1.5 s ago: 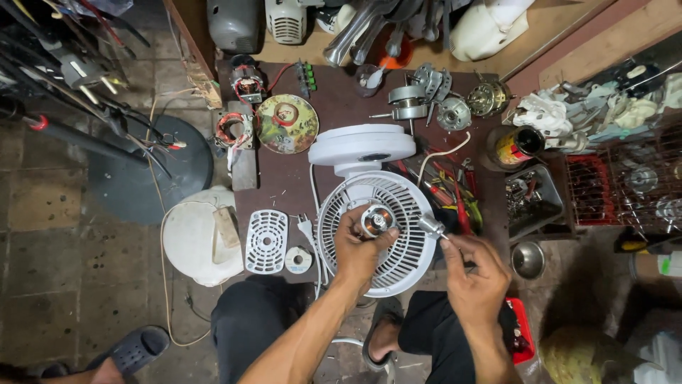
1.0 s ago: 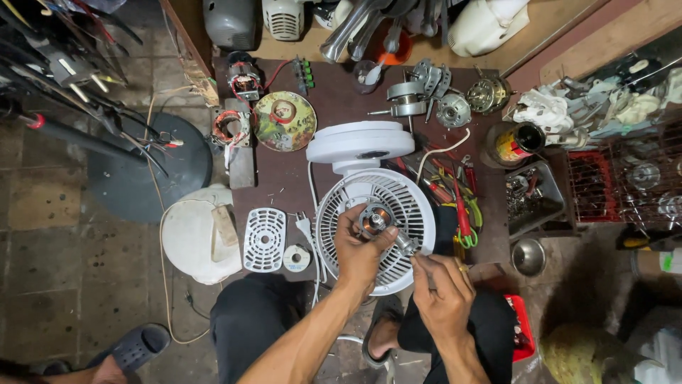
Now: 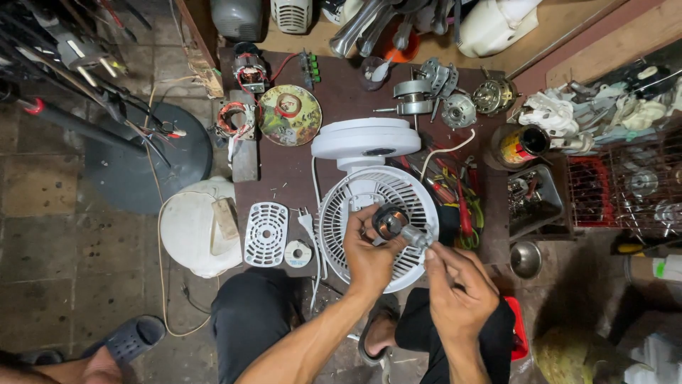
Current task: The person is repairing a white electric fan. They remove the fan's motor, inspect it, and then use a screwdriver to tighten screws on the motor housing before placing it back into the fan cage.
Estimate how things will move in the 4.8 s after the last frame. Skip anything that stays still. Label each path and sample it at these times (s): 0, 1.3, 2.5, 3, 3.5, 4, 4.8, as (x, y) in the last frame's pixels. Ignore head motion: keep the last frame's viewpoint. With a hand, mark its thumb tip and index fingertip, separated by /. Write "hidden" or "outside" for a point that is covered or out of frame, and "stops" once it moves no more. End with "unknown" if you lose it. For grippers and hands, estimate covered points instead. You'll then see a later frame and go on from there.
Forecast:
silver motor end bracket: (416, 238) (399, 229) (400, 227) (401, 224) (404, 225) stops
right hand: (431, 254)/(435, 245) (412, 244)/(405, 234) (413, 242)/(409, 239) (411, 242)/(409, 231) (415, 243)/(412, 236) (420, 237)/(406, 222) (403, 237)/(413, 216)

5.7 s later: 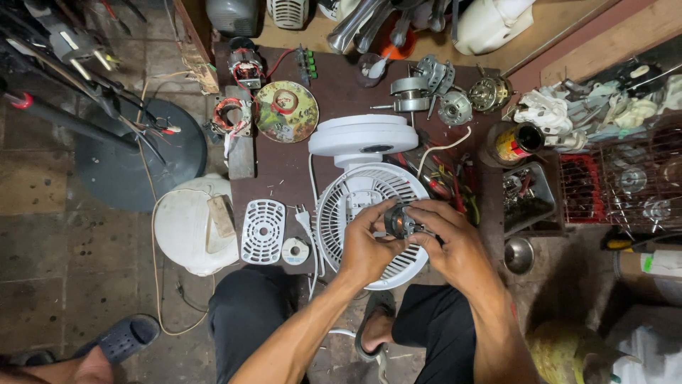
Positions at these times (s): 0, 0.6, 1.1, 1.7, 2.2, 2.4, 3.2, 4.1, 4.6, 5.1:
small black fan motor with copper coils: (397, 222) (399, 222) (400, 226) (396, 229) (405, 232) (408, 233) (406, 231) (399, 218) stops
left hand: (411, 241)/(392, 201) (417, 244)/(395, 198) (408, 248)/(387, 199) (402, 246)/(395, 213) (391, 249)/(381, 228) (373, 238)/(362, 219) (395, 234)/(383, 209) (413, 235)/(393, 206) (411, 234)/(394, 205) (408, 235)/(398, 202)
right hand: (409, 232)/(406, 211) (423, 231)/(414, 209) (406, 233)/(404, 203) (406, 235)/(403, 210) (286, 181)/(285, 178) (284, 186)/(285, 190) (284, 188)/(281, 192) (424, 230)/(436, 224) (417, 228)/(430, 223) (416, 225)/(432, 228)

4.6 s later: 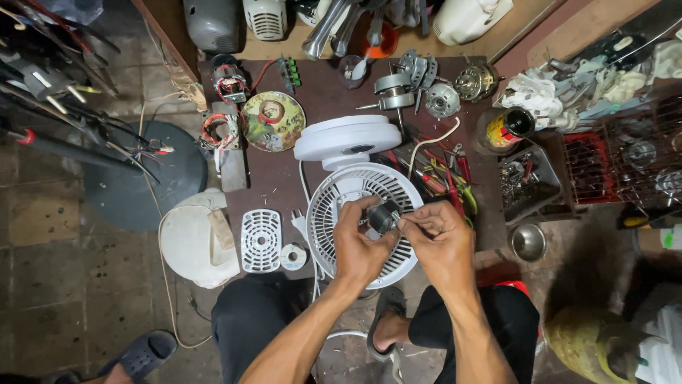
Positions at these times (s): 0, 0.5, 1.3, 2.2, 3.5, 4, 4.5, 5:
small black fan motor with copper coils: (382, 217) (382, 217) (386, 220) (371, 210) (370, 201) (367, 198) (358, 198) (361, 201)
silver motor end bracket: (393, 220) (393, 219) (395, 223) (376, 211) (371, 200) (367, 197) (358, 197) (361, 200)
left hand: (397, 230)/(378, 202) (395, 231)/(381, 199) (399, 233)/(384, 201) (395, 225)/(371, 196) (398, 213)/(371, 189) (388, 209)/(364, 185) (375, 211)/(355, 186) (379, 210)/(356, 189)
right hand: (402, 223)/(415, 217) (400, 220)/(415, 222) (404, 221)/(411, 211) (477, 211)/(479, 199) (461, 182)/(467, 190) (452, 187)/(454, 186) (419, 269)/(420, 264) (424, 247)/(423, 228)

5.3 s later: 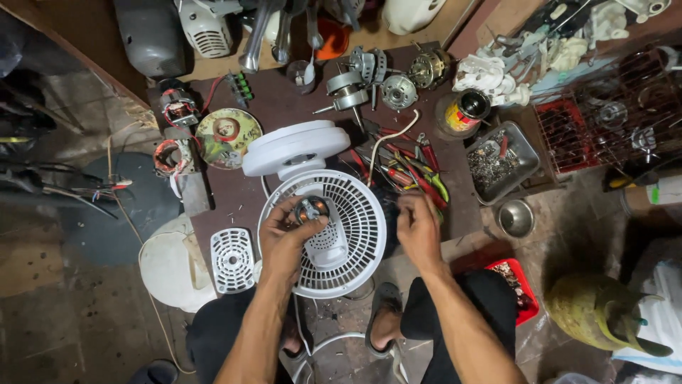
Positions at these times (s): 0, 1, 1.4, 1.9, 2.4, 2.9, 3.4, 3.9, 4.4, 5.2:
small black fan motor with copper coils: (310, 210) (312, 216) (325, 220) (328, 223) stops
silver motor end bracket: (311, 210) (321, 218) (336, 221) (338, 222) stops
red-handled screwdriver: hidden hidden (365, 238) (376, 249) (371, 250) (367, 247) (382, 267) (380, 260) (377, 254) (379, 270)
left hand: (331, 221)/(306, 199) (332, 229)/(311, 200) (341, 232)/(325, 203) (340, 234)/(329, 203) (339, 234)/(332, 205) stops
right hand: (404, 215)/(400, 203) (417, 232)/(414, 223) (379, 255)/(371, 235) (371, 260)/(378, 244) (365, 257)/(374, 261) (365, 252)/(364, 255) (364, 247)/(363, 259) (362, 250)/(364, 253) (360, 248)/(364, 246) (363, 246)/(360, 256)

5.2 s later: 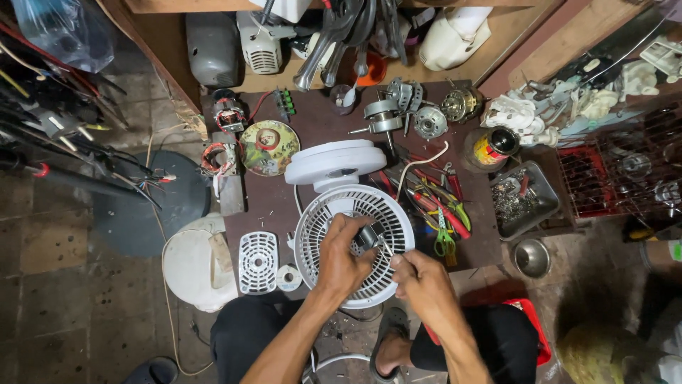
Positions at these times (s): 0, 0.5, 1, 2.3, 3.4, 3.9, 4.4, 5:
small black fan motor with copper coils: (368, 236) (365, 233) (363, 236) (361, 235) (353, 228) (354, 231) (348, 229) (344, 226)
red-handled screwdriver: (408, 286) (402, 274) (403, 280) (415, 307) (373, 260) (370, 265) (362, 268) (362, 276)
left hand: (372, 248)/(372, 221) (368, 248)/(364, 218) (368, 249)/(366, 221) (370, 250)/(361, 217) (341, 219)/(353, 216) (339, 215)/(353, 214) (335, 219)/(345, 214) (330, 220)/(341, 213)
right hand: (395, 260)/(390, 270) (384, 260)/(390, 262) (390, 260)/(389, 267) (390, 255)/(387, 260) (381, 288)/(376, 262) (372, 294)/(375, 264) (366, 290)/(369, 269) (362, 282)/(357, 280)

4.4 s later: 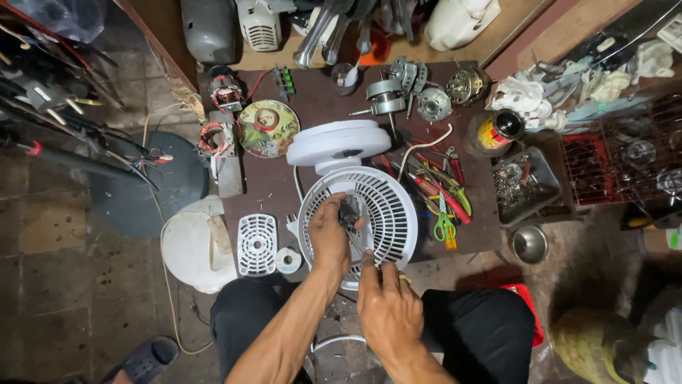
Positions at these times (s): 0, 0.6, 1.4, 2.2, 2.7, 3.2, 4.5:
small black fan motor with copper coils: (348, 211) (345, 208) (347, 212) (350, 212) (355, 212) (351, 211) (366, 211)
red-handled screwdriver: (362, 251) (362, 259) (436, 270) hidden hidden hidden hidden
small white slotted plastic cover: (257, 244) (257, 244) (257, 244) (257, 244) (257, 244) (257, 244) (257, 214)
left hand: (335, 201)/(346, 196) (330, 202)/(341, 195) (335, 199)/(347, 196) (361, 210)/(364, 204) (368, 250)/(382, 229) (364, 208)/(349, 202) (384, 209)/(360, 204)
right hand: (366, 272)/(370, 251) (362, 264)/(357, 262) (430, 245)/(422, 232) (257, 207)/(257, 204) (256, 216)/(259, 216) (255, 227)/(259, 222) (276, 218)/(278, 210)

